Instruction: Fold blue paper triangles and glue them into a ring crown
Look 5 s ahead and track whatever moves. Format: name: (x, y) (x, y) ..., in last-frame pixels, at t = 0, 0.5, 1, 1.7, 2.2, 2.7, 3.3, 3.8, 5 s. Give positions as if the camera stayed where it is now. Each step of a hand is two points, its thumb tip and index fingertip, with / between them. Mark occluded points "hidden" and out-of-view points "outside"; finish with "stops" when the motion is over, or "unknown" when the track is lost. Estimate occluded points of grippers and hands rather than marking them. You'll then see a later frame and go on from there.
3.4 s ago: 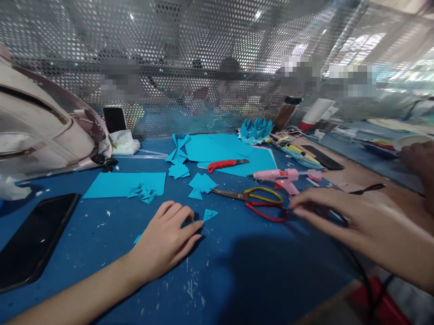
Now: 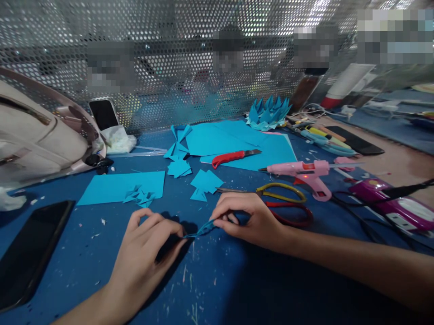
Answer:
zigzag strip of blue paper triangles: (189, 237) (191, 232) (190, 233) (187, 234) (184, 233) (182, 232) (183, 233) (196, 239) (196, 232)
left hand: (181, 232)/(183, 238) (182, 231)/(187, 236) (183, 231)/(190, 229) (186, 233)/(191, 228) (188, 231)/(191, 228) (187, 230)/(191, 227) (186, 232)/(188, 234) (193, 235)/(197, 242) (190, 233)/(193, 233)
right hand: (214, 221)/(212, 221) (212, 219)/(211, 220) (211, 219)/(211, 221) (207, 222)/(207, 225) (208, 224)/(208, 227) (207, 225)/(207, 227) (204, 232)/(208, 231) (205, 231)/(202, 233) (206, 232)/(206, 231)

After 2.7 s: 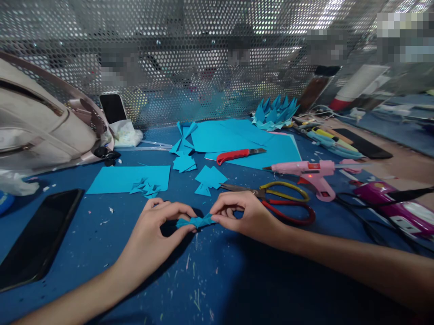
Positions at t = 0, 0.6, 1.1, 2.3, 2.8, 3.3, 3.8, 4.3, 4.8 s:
zigzag strip of blue paper triangles: (186, 223) (188, 225) (200, 231) (201, 225) (193, 220) (193, 220) (191, 217) (183, 198) (191, 200)
folded blue paper triangle: (205, 220) (204, 222) (206, 228) (215, 219) hidden hidden hidden hidden hidden
left hand: (193, 221)/(196, 218) (191, 223)/(193, 225) (198, 225)/(202, 232) (195, 224)/(198, 225) (195, 227)/(196, 210) (187, 219)/(193, 212) (185, 218)/(192, 206) (168, 195)/(162, 179) (178, 203)/(182, 213)
right hand: (212, 217)/(212, 219) (208, 224)/(213, 224) (210, 224)/(207, 225) (210, 224)/(210, 223) (212, 215)/(217, 218) (215, 215)/(220, 218) (217, 204)/(219, 209) (215, 202)/(214, 207) (213, 207)/(215, 222)

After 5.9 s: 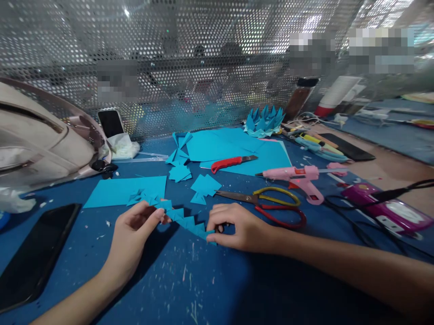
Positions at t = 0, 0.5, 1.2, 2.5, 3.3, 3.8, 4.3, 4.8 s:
zigzag strip of blue paper triangles: (180, 218) (184, 212) (175, 212) (186, 216) (181, 231) (166, 263) (152, 269) (152, 269)
left hand: (164, 209)/(155, 222) (186, 230)/(185, 232) (184, 216)/(180, 234) (160, 199)/(172, 194) (170, 239)/(177, 228) (148, 271)/(151, 277) (142, 213)/(140, 217) (146, 203)/(146, 202)
right hand: (206, 239)/(213, 242) (203, 239)/(210, 242) (200, 236)/(205, 236) (222, 210)/(231, 222) (208, 220)/(212, 234) (209, 228)/(215, 242) (207, 238)/(218, 249) (208, 239)/(219, 252)

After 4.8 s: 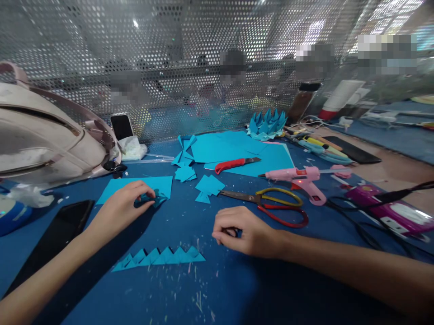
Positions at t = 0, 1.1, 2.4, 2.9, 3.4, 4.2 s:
folded blue paper triangle: (151, 196) (174, 213) (207, 232) (211, 242) stops
folded blue paper triangle: (158, 200) hidden (155, 213) stops
left hand: (154, 200)/(154, 200) (174, 208)/(169, 212) (202, 233)/(207, 222) (200, 268)/(209, 262) (208, 272)/(213, 252) (214, 287)/(218, 265)
right hand: (213, 234)/(223, 246) (212, 229)/(214, 240) (213, 234)/(220, 242) (215, 235)/(230, 241) (228, 229)/(242, 238) unknown

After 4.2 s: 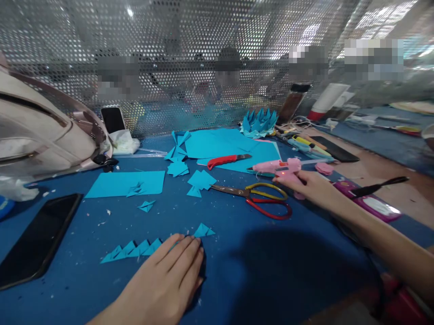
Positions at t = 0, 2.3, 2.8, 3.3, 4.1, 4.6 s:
left hand: (201, 272)/(206, 253) (191, 274)/(194, 239) stops

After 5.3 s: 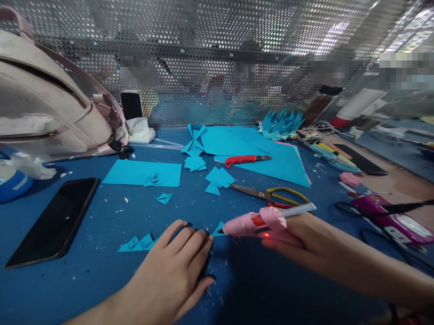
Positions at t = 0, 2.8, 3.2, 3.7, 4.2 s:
zigzag strip of blue paper triangles: (139, 244) (139, 244) (139, 244) (139, 244) (199, 246)
pink hot glue gun: (258, 223) (302, 173) (302, 167) (309, 173) (309, 173)
left hand: (213, 274)/(216, 241) (213, 273)/(218, 242) (212, 272)/(218, 242) (211, 264)/(217, 243) (196, 239)/(191, 242)
right hand: (262, 240)/(234, 224) (307, 180)/(299, 183) (299, 175)/(297, 180) (342, 199)/(339, 190) (228, 232)/(228, 228)

